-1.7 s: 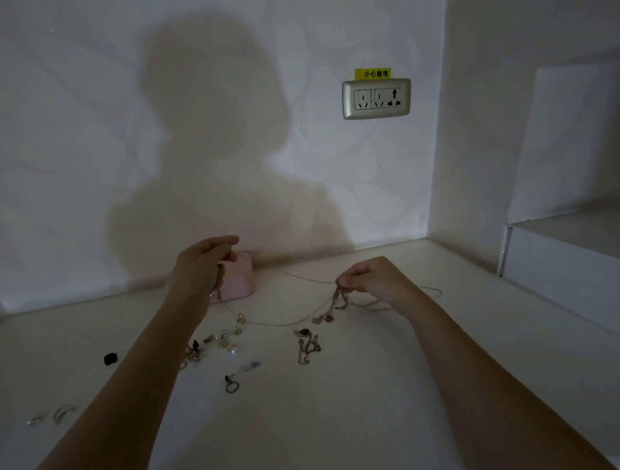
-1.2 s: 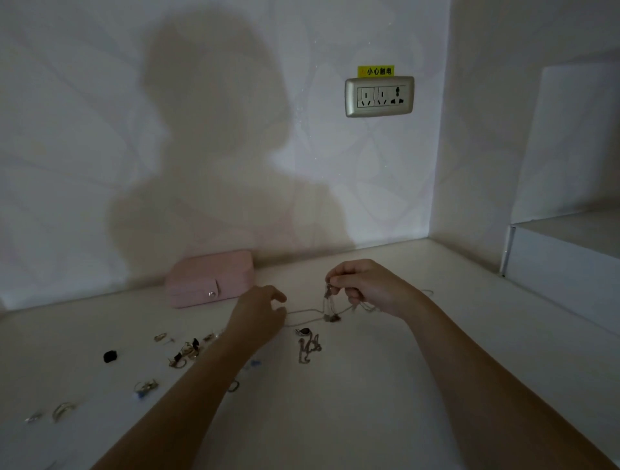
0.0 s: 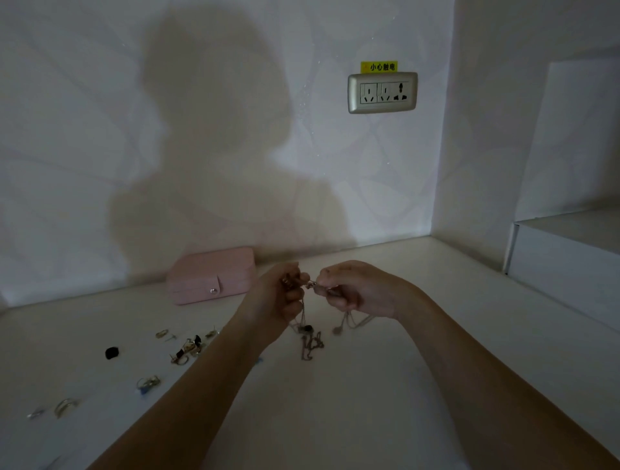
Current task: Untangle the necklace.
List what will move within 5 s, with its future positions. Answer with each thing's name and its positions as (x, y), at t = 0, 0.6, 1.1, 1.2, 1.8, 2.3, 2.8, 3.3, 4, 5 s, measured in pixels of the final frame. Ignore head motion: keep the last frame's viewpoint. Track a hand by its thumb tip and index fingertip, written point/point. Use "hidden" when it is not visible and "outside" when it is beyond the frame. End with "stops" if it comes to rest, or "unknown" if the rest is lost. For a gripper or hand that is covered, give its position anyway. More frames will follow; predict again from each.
thin tangled chain necklace: (310, 293) (304, 299) (324, 312) (323, 311) (312, 299) (308, 298) (294, 290) (320, 280) (298, 307) (310, 274)
left hand: (302, 268)/(299, 275) (300, 261)/(306, 274) (334, 293)/(318, 312) (327, 294)/(315, 304) (296, 266)/(290, 279) (297, 279)/(286, 289) (267, 271)/(269, 272) (306, 285)/(294, 284) (302, 281)/(285, 282) (295, 273)/(305, 264)
right hand: (313, 283)/(322, 291) (308, 284)/(302, 290) (312, 272)/(319, 283) (313, 271)/(321, 277) (312, 265)/(317, 286) (320, 261)/(318, 279) (386, 215)/(376, 219) (413, 237)/(400, 237) (304, 313)/(299, 298) (321, 256)/(313, 260)

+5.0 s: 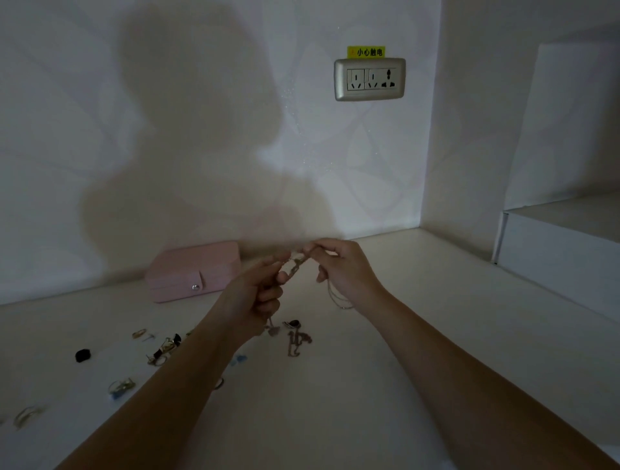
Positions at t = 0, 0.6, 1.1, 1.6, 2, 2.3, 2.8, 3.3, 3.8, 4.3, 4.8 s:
thin tangled chain necklace: (296, 266) (295, 290) (308, 283) (298, 290) (314, 305) (294, 301) (305, 299) (299, 287) (289, 307) (295, 306) (287, 301)
left hand: (281, 266)/(291, 256) (288, 290)/(292, 273) (291, 264)/(290, 283) (266, 248)/(277, 252) (264, 251)/(273, 254) (282, 261)/(287, 240) (296, 299)/(273, 239) (282, 273)/(273, 240) (292, 286)/(276, 247) (295, 289)/(294, 277) (285, 283)/(292, 284)
right hand: (308, 247)/(300, 252) (293, 251)/(322, 277) (318, 242)/(326, 265) (313, 253)/(316, 268) (311, 257)/(309, 267) (313, 253)/(307, 274) (312, 289)/(310, 289) (306, 262)/(305, 272) (287, 297)/(285, 292) (288, 299)/(291, 290) (287, 278)/(290, 281)

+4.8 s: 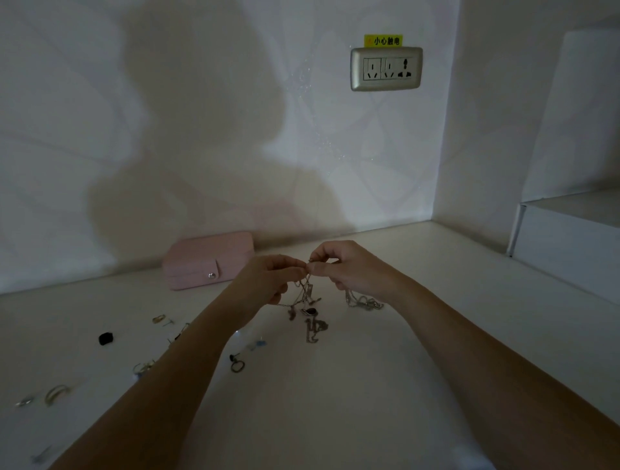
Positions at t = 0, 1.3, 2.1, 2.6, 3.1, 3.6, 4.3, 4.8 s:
thin tangled chain necklace: (305, 289) (338, 243) (336, 291) (326, 291) (336, 274) (334, 282) (331, 297) (323, 297)
left hand: (302, 272)/(309, 272) (273, 243)/(288, 223) (290, 269)/(285, 242) (286, 261)/(285, 236) (284, 272)/(285, 248) (275, 276)/(280, 268) (327, 279)/(328, 275) (313, 266)/(321, 268)
right hand: (305, 266)/(308, 269) (385, 221)/(374, 244) (425, 266)/(441, 265) (330, 290)/(339, 291) (345, 254)/(345, 258) (344, 262)/(350, 256) (313, 262)/(331, 254) (310, 269)/(310, 261)

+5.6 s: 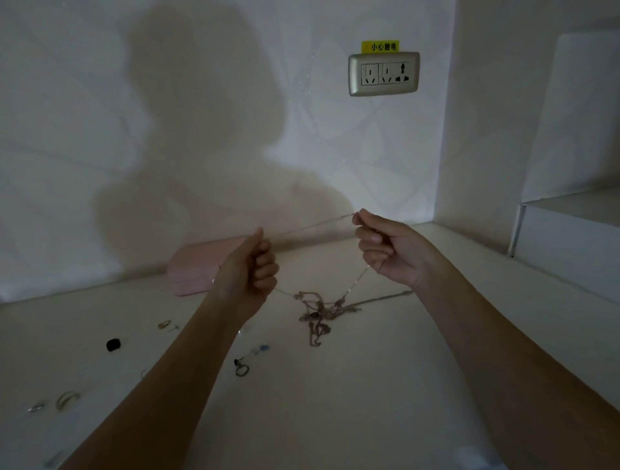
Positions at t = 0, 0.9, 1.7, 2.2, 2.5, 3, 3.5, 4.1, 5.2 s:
thin tangled chain necklace: (329, 300) (372, 269) (356, 283) (371, 294) (376, 292) (375, 291) (376, 284) (382, 280) (373, 284)
left hand: (262, 229)/(259, 254) (281, 256)/(294, 226) (287, 268)/(283, 266) (357, 274)/(354, 260) (348, 272)/(351, 257) (356, 276)/(349, 257) (355, 274)/(343, 256) (362, 276)/(344, 256) (354, 272)/(337, 255)
right hand: (360, 212)/(356, 222) (390, 231)/(387, 233) (357, 268)/(368, 263) (388, 305)/(406, 296) (424, 313)/(440, 302) (488, 279)/(492, 271) (394, 279)/(404, 294) (445, 267)/(452, 280) (373, 280)/(375, 280)

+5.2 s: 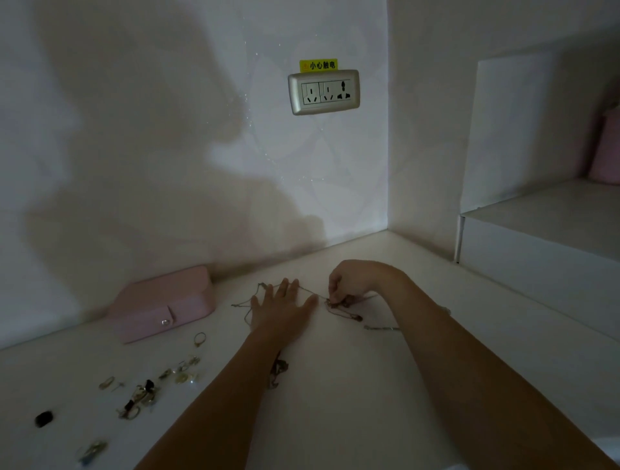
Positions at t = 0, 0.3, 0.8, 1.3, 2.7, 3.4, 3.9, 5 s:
thin tangled chain necklace: (331, 304) (329, 302) (329, 302) (324, 296) (316, 270) (339, 268) (337, 263) (314, 298)
left hand: (312, 295)/(295, 276) (313, 294)/(294, 277) (316, 294)/(295, 276) (314, 295)/(295, 277) (304, 295)/(284, 267) (307, 293)/(270, 277) (281, 292)/(243, 283) (252, 298)/(230, 272)
right hand: (331, 302)/(333, 301) (320, 288)/(321, 291) (315, 274)/(325, 286) (339, 290)/(324, 288) (322, 244)/(320, 246) (374, 236)/(370, 237) (375, 235)/(372, 236) (355, 288)/(354, 279)

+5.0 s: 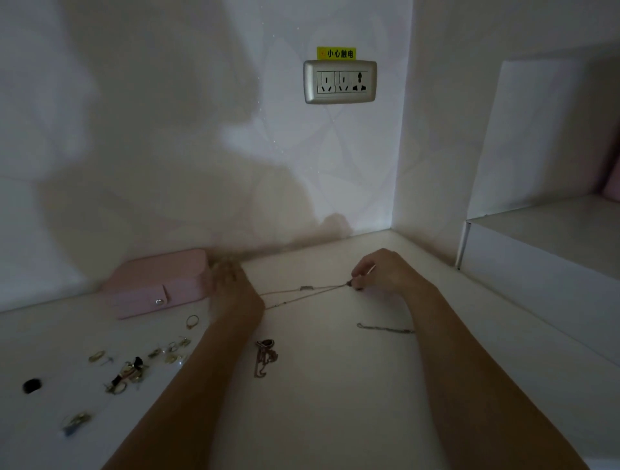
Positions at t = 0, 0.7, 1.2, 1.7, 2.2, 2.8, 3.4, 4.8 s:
thin tangled chain necklace: (310, 291) (335, 286) (329, 292) (331, 280) (329, 285) (318, 282) (335, 274) (297, 301)
left hand: (248, 285)/(228, 257) (345, 311)/(327, 284) (344, 316)/(317, 313) (343, 313)/(313, 316) (311, 288)/(305, 293) (308, 292)/(306, 277) (320, 297)/(295, 271) (319, 321)/(271, 272)
right hand: (352, 285)/(352, 276) (362, 281)/(360, 276) (344, 284)/(340, 285) (374, 255)/(369, 252) (388, 251)/(388, 239) (324, 266)/(329, 271) (352, 238)/(356, 240) (304, 302)/(302, 299)

